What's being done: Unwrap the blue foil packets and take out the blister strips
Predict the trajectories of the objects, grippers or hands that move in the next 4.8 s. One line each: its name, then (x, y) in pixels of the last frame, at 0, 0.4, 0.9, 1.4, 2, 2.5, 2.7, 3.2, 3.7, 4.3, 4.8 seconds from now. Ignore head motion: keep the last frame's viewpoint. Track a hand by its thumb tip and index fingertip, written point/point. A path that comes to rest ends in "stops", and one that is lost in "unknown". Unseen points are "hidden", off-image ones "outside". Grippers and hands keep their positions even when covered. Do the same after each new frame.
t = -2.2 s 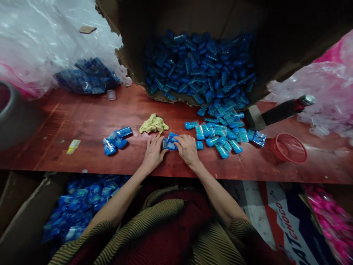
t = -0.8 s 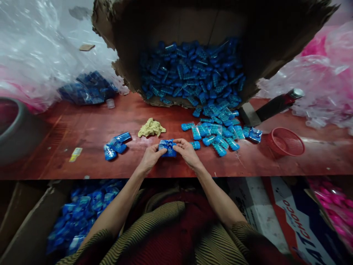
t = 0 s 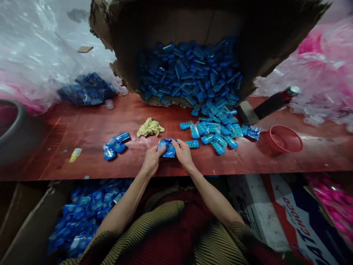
blue foil wrapper: (168, 149) (160, 151) (167, 148) (170, 148) (170, 147) (171, 148) (170, 148) (170, 150) (170, 151) (169, 150) (167, 150)
blue dotted blister pack: (192, 144) (192, 144) (192, 144) (192, 144) (192, 144) (192, 144) (192, 144) (187, 141) (186, 142) (187, 141) (181, 150)
left hand: (168, 147)/(167, 147) (159, 149)/(156, 151) (166, 146)/(164, 147) (169, 144)/(167, 145) (172, 145)/(170, 147) (173, 146)/(171, 149) (171, 146)/(170, 151) (167, 149)/(166, 154) (168, 148)/(168, 154) (164, 145)/(165, 152) (165, 143)/(166, 151)
right hand: (172, 141)/(174, 150) (169, 144)/(167, 144) (175, 143)/(172, 140) (179, 142)/(177, 137) (172, 144)/(174, 150) (173, 145)/(175, 152) (173, 144)/(175, 154) (188, 148)/(190, 142) (178, 144)/(177, 136) (185, 145)/(185, 139) (180, 156)/(178, 146)

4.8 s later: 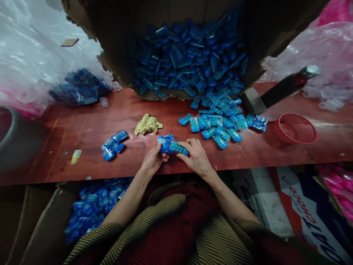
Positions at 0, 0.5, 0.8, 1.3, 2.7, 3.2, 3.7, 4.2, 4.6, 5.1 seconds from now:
blue foil wrapper: (165, 147) (166, 148) (166, 148) (166, 148) (169, 149) (170, 150) (172, 151) (173, 153) stops
blue dotted blister pack: (179, 149) (177, 149) (177, 150) (177, 150) (173, 152) (173, 154) (175, 156) (176, 158) stops
left hand: (163, 141)/(164, 149) (162, 142)/(163, 149) (160, 141)/(162, 150) (160, 143)/(161, 150) (168, 142)/(170, 144) (170, 144)/(171, 145) (172, 147)/(174, 145) (174, 150)/(177, 149) (174, 150)/(178, 147) (175, 154)/(180, 148)
right hand: (178, 154)/(176, 143) (180, 154)/(174, 146) (179, 155)/(175, 145) (177, 156)/(173, 146) (170, 156)/(173, 147) (170, 159)/(173, 143) (171, 161)/(175, 138) (173, 163)/(173, 139) (173, 164)/(173, 138) (176, 166)/(173, 139)

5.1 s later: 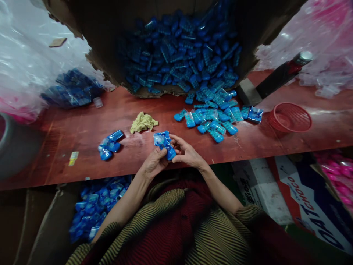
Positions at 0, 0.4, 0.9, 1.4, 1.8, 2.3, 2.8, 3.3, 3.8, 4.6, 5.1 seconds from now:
left hand: (168, 149)/(174, 144) (169, 149)/(175, 143) (171, 149)/(176, 145) (172, 151)/(176, 147) (172, 151)/(177, 145) (172, 150)/(176, 148) (172, 152)/(176, 150) (170, 150)/(173, 147) (169, 148)/(172, 147) (168, 149)/(171, 149) (167, 150)/(170, 151)
right hand: (170, 161)/(167, 136) (171, 159)/(167, 136) (171, 160)/(168, 138) (172, 161)/(169, 139) (172, 161)/(169, 140) (172, 162)/(168, 140) (170, 162)/(169, 141) (171, 161)/(168, 143) (174, 152)/(170, 145) (171, 157)/(167, 146) (167, 157)/(166, 148)

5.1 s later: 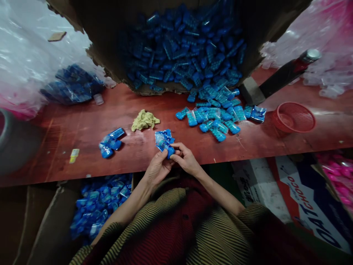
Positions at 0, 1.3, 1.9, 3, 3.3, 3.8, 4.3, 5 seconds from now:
blue foil wrapper: (168, 149) (102, 151) stops
blue dotted blister pack: (170, 152) (102, 151) stops
left hand: (169, 148)/(172, 149) (150, 133)/(145, 126) (162, 144)/(161, 146) (166, 141)/(166, 141) (164, 143)/(163, 143) (164, 142)/(164, 146) (158, 142)/(159, 145) (161, 142)/(162, 144)
right hand: (170, 156)/(168, 146) (170, 143)/(172, 141) (164, 144)/(165, 142) (168, 138)/(171, 144) (166, 142)/(168, 145) (169, 137)/(172, 147) (168, 140)/(167, 135) (166, 144)/(162, 136)

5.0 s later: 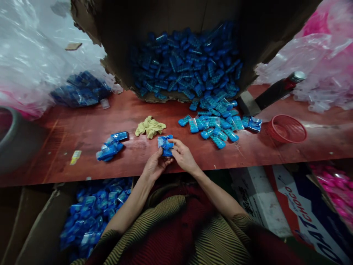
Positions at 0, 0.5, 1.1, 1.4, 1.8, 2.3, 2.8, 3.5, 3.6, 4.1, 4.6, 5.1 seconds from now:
blue foil wrapper: (167, 147) (165, 146) (161, 145) (162, 145) (162, 147) (162, 149) (165, 146) (166, 144) (167, 144) (172, 146) (174, 146) (176, 143)
blue dotted blister pack: (193, 126) (187, 128) (183, 132) (176, 150) (177, 152) (176, 155) (173, 153) (171, 154) (172, 153) (174, 154) (177, 153) (180, 149)
left hand: (165, 146)/(166, 149) (162, 146)/(163, 152) (157, 145)/(158, 150) (158, 145)/(160, 149) (159, 145)/(160, 150) (157, 146)/(157, 150) (163, 142)/(164, 145) (166, 144)/(168, 145) (167, 144)/(170, 144) (170, 149)/(174, 149) (173, 151)/(177, 154) (175, 149)/(178, 151)
right hand: (170, 148)/(166, 140) (184, 134)/(187, 130) (182, 136)/(183, 131) (176, 156)/(172, 145) (176, 156)/(170, 145) (174, 161)/(169, 149) (169, 156)/(168, 146) (168, 160)/(170, 145) (169, 162)/(170, 143) (170, 164)/(170, 139) (172, 163)/(169, 142) (173, 158)/(170, 141)

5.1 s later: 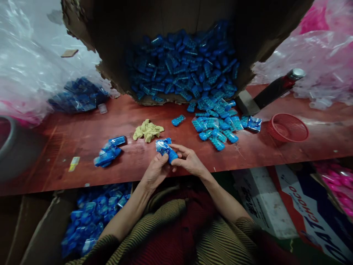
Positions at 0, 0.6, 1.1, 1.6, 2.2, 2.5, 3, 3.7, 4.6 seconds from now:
blue foil wrapper: (167, 152) (167, 149) (80, 166) stops
blue dotted blister pack: (173, 157) (172, 152) (79, 167) stops
left hand: (170, 154)/(175, 155) (171, 153)/(177, 154) (115, 149)/(124, 147) (149, 137)/(149, 131) (157, 148)/(152, 143) (161, 149)/(161, 148) (163, 145)/(161, 147) (160, 145)/(161, 149) (160, 149)/(161, 152)
right hand: (170, 163)/(166, 146) (169, 160)/(166, 147) (149, 138)/(156, 129) (161, 141)/(160, 134) (166, 144)/(165, 143) (163, 150)/(163, 141) (163, 146)/(164, 151) (168, 136)/(165, 140) (167, 151)/(158, 145)

